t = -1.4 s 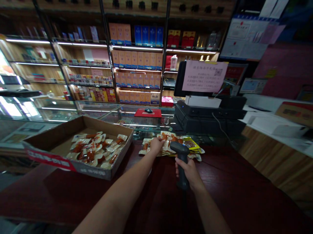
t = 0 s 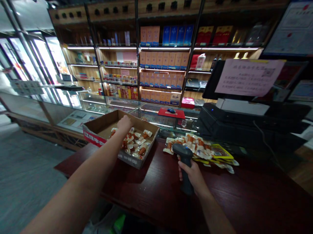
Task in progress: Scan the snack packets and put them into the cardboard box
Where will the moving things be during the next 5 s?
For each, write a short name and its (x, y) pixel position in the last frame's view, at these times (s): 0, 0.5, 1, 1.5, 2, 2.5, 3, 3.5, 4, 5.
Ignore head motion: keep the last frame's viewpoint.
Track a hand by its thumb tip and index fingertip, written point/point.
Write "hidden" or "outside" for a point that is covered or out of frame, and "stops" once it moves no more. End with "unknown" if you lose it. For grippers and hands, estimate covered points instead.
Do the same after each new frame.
black handheld barcode scanner: (185, 164) (185, 166) (189, 166) (191, 166) (190, 162) (192, 162) (205, 161) (210, 163) (198, 162) (186, 162)
clear and orange snack packet: (128, 129) (141, 121) (161, 146) (162, 146) (164, 146) (165, 146) (171, 139) (173, 143) (168, 143) (167, 144)
left hand: (129, 122)/(127, 121) (130, 119)/(130, 118) (162, 145)/(161, 147) (157, 149)/(156, 146) (157, 149)/(156, 148) (159, 150)/(156, 150) (165, 143)/(165, 140) (171, 148)/(168, 144) (171, 145)/(167, 143) (125, 127)/(122, 128)
right hand: (177, 161)/(179, 159) (178, 162)/(179, 160) (182, 162)/(183, 160) (184, 162)/(185, 161) (183, 158)/(185, 158) (184, 158)/(186, 159) (197, 156)/(198, 157) (202, 157)/(202, 157) (190, 158)/(191, 158) (179, 158)/(180, 158)

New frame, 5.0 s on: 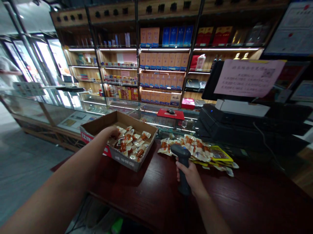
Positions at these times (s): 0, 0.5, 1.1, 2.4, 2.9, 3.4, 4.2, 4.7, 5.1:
black handheld barcode scanner: (183, 164) (180, 166) (189, 168) (180, 181) (183, 176) (200, 161) (188, 160) (172, 162) (172, 163)
clear and orange snack packet: (119, 133) (128, 121) (162, 150) (161, 148) (163, 149) (172, 140) hidden hidden hidden
left hand: (122, 128)/(119, 129) (129, 114)/(132, 120) (162, 145)/(164, 142) (164, 156)/(164, 147) (166, 154)/(166, 148) (174, 143)/(172, 141) (166, 140)/(165, 139) unknown
right hand: (176, 161)/(177, 160) (173, 163)/(174, 161) (181, 164)/(182, 162) (171, 177)/(173, 177) (175, 171)/(177, 170) (192, 155)/(193, 157) (181, 156)/(182, 157) (165, 158)/(167, 158) (165, 159)/(167, 159)

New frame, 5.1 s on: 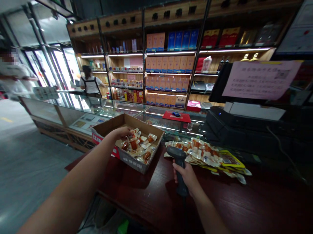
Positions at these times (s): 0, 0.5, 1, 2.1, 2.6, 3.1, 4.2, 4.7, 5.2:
black handheld barcode scanner: (180, 166) (191, 168) (197, 171) (186, 184) (187, 184) (212, 166) (188, 166) (178, 167) (179, 169)
clear and orange snack packet: (134, 141) (158, 130) (171, 150) (167, 149) (167, 149) hidden hidden hidden hidden
clear and orange snack packet: hidden hidden hidden hidden hidden hidden hidden (138, 137) (140, 130)
left hand: (134, 136)/(134, 135) (148, 132)/(151, 127) (169, 149)/(168, 144) (167, 155)/(165, 152) (167, 155)/(166, 152) unknown
right hand: (173, 163)/(174, 162) (183, 164)/(183, 163) (190, 167)/(190, 166) (178, 181)/(180, 179) (178, 179)/(180, 178) (204, 160)/(205, 162) (181, 162)/(182, 162) (171, 162)/(172, 161) (172, 164)/(173, 163)

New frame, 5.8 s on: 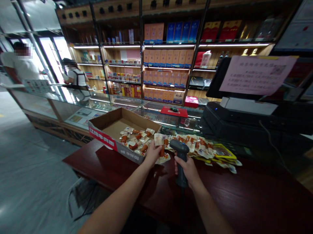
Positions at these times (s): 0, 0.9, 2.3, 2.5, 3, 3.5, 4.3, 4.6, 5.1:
black handheld barcode scanner: (181, 159) (177, 165) (218, 160) (211, 159) (179, 158) (176, 159) (189, 163) (185, 169) (182, 174)
clear and orange snack packet: (161, 150) hidden (191, 139) (185, 140) hidden hidden hidden hidden hidden
right hand: (174, 156)/(175, 155) (170, 162)/(172, 162) (210, 154)/(210, 155) (203, 153)/(204, 154) (172, 154)/(174, 154) (169, 156)/(171, 155) (182, 158)/(183, 157) (177, 165)/(178, 163) (174, 171)/(176, 171)

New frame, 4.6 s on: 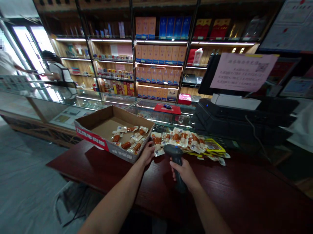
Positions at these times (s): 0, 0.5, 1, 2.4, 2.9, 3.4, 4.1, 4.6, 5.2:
black handheld barcode scanner: (177, 164) (174, 170) (176, 169) (204, 154) (178, 155) (176, 155) (180, 160) (172, 165) (174, 165)
clear and orange snack packet: (157, 143) (157, 142) (157, 143) (183, 135) hidden hidden hidden hidden hidden
clear and orange snack packet: (130, 129) (130, 129) (130, 129) (130, 129) (130, 128) (133, 122) (156, 137) stops
left hand: (157, 146)/(154, 143) (157, 147)/(153, 144) (156, 145)/(154, 143) (179, 130)/(177, 132) (134, 128)/(133, 126) (134, 124)/(132, 122) (158, 142)/(158, 138) (155, 141)/(156, 138) (155, 140)/(157, 138)
right hand: (170, 161)/(171, 160) (166, 167)/(169, 167) (168, 165)/(170, 165) (196, 149)/(197, 150) (171, 151)/(173, 151) (170, 151)/(171, 151) (172, 156)/(173, 156) (164, 162)/(167, 162) (166, 162)/(168, 161)

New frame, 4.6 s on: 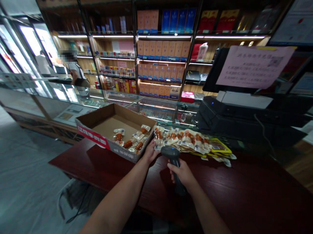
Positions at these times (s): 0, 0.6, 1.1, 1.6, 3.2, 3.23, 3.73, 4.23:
black handheld barcode scanner: (175, 166) (177, 166) (213, 156) (217, 155) (176, 157) (176, 156) (178, 165) (176, 166)
clear and orange snack packet: (158, 137) (159, 137) (175, 129) (180, 133) hidden hidden hidden hidden
clear and orange snack packet: (144, 131) (144, 131) (144, 131) (144, 131) (145, 116) (146, 115) (157, 136) hidden
left hand: (157, 141)/(158, 137) (158, 140)/(159, 137) (178, 133)/(176, 131) (178, 135)/(175, 133) (145, 119)/(142, 121) (146, 120)/(144, 122) (158, 141)/(156, 144) unknown
right hand: (167, 163)/(169, 162) (169, 163)/(171, 162) (205, 150)/(205, 151) (209, 149)/(208, 150) (168, 153)/(170, 151) (169, 153)/(170, 151) (171, 161)/(172, 160) (169, 162)/(171, 163)

